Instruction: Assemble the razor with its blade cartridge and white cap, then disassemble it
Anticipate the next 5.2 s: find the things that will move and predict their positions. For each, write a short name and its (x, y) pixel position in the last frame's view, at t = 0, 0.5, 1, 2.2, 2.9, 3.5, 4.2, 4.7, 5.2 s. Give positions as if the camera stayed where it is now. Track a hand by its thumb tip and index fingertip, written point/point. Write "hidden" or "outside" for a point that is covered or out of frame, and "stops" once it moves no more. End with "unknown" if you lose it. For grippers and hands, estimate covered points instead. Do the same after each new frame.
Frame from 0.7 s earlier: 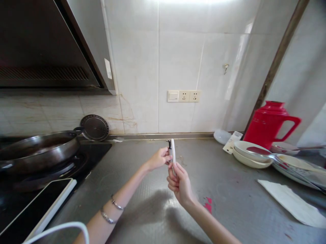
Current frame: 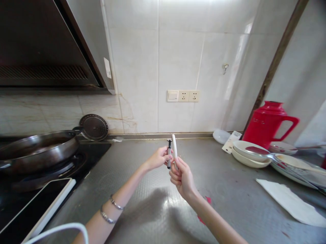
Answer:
white toothbrush: (176, 159) (175, 162) (181, 141) (179, 139) stops
left hand: (175, 156)/(173, 154) (171, 155)/(171, 153) (168, 156)/(167, 153) (169, 156)/(168, 151) stops
right hand: (175, 159)/(174, 165) (175, 160)/(173, 167) (180, 142)/(177, 144) (174, 140)/(179, 144) stops

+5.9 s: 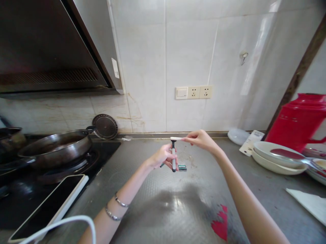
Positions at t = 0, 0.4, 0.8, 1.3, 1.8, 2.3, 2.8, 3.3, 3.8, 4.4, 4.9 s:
black and silver razor handle: (174, 156) (172, 152) (171, 149) (171, 149) (170, 149) (169, 149) (171, 150) (172, 152) (170, 151) (171, 152) (172, 152)
white toothbrush: (188, 139) (189, 136) (189, 138) (188, 138) (190, 138) (187, 149) (179, 168) (177, 159) (176, 166) (178, 167) (182, 162)
left hand: (177, 158)/(177, 151) (177, 155)/(176, 150) (174, 153)/(175, 149) (173, 153)/(174, 150) (173, 153)/(174, 149) (174, 151)/(171, 146) (177, 153)/(174, 148) (175, 154)/(175, 149) (176, 154)/(175, 148) (177, 155)/(175, 148) (179, 156)/(176, 150)
right hand: (183, 139)/(189, 144) (188, 138)/(182, 134) (189, 142)/(182, 140) (188, 142)/(181, 141) (190, 142)/(182, 140) (183, 140)/(180, 145) (177, 153)/(175, 159) (174, 151)/(173, 158) (174, 152)/(173, 158) (177, 152)/(177, 160) (179, 154)/(178, 160)

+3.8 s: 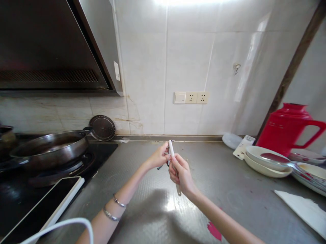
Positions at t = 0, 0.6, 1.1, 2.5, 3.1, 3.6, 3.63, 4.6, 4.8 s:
white toothbrush: (175, 167) (177, 168) (181, 163) (191, 164) (181, 166) (178, 164) (177, 165) (171, 180) (171, 180)
left hand: (175, 157)/(174, 150) (176, 157)/(174, 150) (177, 158)/(174, 152) (169, 151)/(167, 146) (169, 152)/(168, 147) (170, 155)/(169, 150) stops
right hand: (173, 154)/(172, 160) (176, 154)/(175, 161) (178, 156)/(177, 162) (183, 157)/(182, 161) (173, 160)/(177, 167) (174, 156)/(174, 162) (174, 157)/(174, 164) (175, 163)/(177, 166) (182, 164)/(180, 165)

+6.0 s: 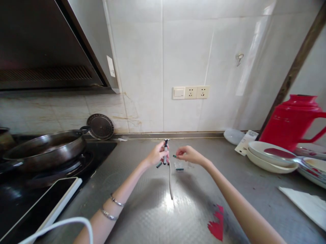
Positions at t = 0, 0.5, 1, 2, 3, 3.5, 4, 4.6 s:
green and black blade cartridge: (176, 157) (173, 149) (172, 149) (173, 140) stops
left hand: (170, 152)/(168, 149) (171, 149)/(168, 146) (171, 149)/(167, 146) (171, 150)/(167, 147) (177, 154)/(169, 154) stops
right hand: (178, 157)/(177, 158) (175, 149)/(172, 150) (174, 150)/(171, 149) (177, 140)/(175, 141) (176, 141)/(172, 141) stops

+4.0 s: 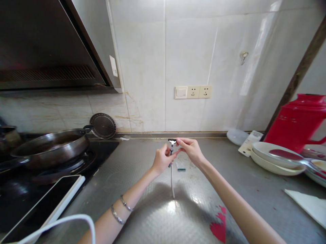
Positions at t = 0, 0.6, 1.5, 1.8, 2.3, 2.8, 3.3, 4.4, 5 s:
black and silver razor handle: (171, 152) (172, 152) (172, 153) (172, 153) (170, 151) (167, 151) (168, 154) (166, 172) (165, 173)
green and black blade cartridge: (172, 140) (173, 140) (172, 141) (172, 141) (172, 139) (164, 136) (167, 141) (164, 161) (163, 161)
green and black blade cartridge: (161, 164) (161, 164) (161, 164) (161, 164) (161, 164) (161, 164) (161, 164) (155, 159) (160, 154)
left hand: (178, 153)/(169, 154) (178, 152)/(169, 155) (177, 151)/(172, 156) (177, 151)/(171, 157) (176, 149)/(172, 152) (169, 142)/(173, 145) (167, 143)/(169, 151) (153, 163)/(152, 163) (158, 156)/(158, 157)
right hand: (177, 141)/(174, 141) (177, 141)/(174, 141) (177, 141)/(174, 142) (177, 141)/(173, 143) (179, 139)/(175, 136) (168, 150)/(170, 157) (167, 157)/(171, 165) (166, 173)/(168, 175) (169, 159)/(172, 166)

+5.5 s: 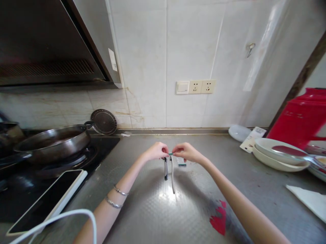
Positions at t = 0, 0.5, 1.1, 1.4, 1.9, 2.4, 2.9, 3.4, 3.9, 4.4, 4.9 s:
black and silver razor handle: (166, 169) (166, 169) (166, 169) (166, 169) (166, 169) (166, 169) (166, 167) (183, 160) (223, 164) (226, 169) (225, 163)
white toothbrush: (172, 174) (172, 174) (172, 174) (172, 174) (172, 174) (172, 174) (172, 174) (172, 174) (172, 174) (175, 177) (186, 173)
green and black blade cartridge: (164, 158) (164, 158) (164, 158) (164, 158) (164, 158) (164, 158) (164, 157) (182, 150) (217, 153) (219, 157) (223, 159)
green and black blade cartridge: (170, 154) (178, 152) (182, 161) stops
left hand: (170, 156)/(169, 156) (167, 153)/(167, 154) (167, 154)/(167, 155) (167, 154)/(167, 155) (166, 157)/(164, 159) (169, 169)/(163, 173) (166, 171)/(164, 175) (186, 171)/(180, 172) (176, 174)/(169, 176) (174, 176)/(171, 176) (183, 172)/(181, 173)
right hand: (174, 154)/(172, 154) (182, 152)/(180, 154) (186, 160)/(184, 161) (186, 161)/(185, 162) (186, 160)/(185, 160) (183, 153)/(184, 156) (180, 159)/(184, 165) (182, 162)/(185, 171) (219, 162)/(223, 167) (222, 167)/(225, 168) (202, 163)/(206, 171)

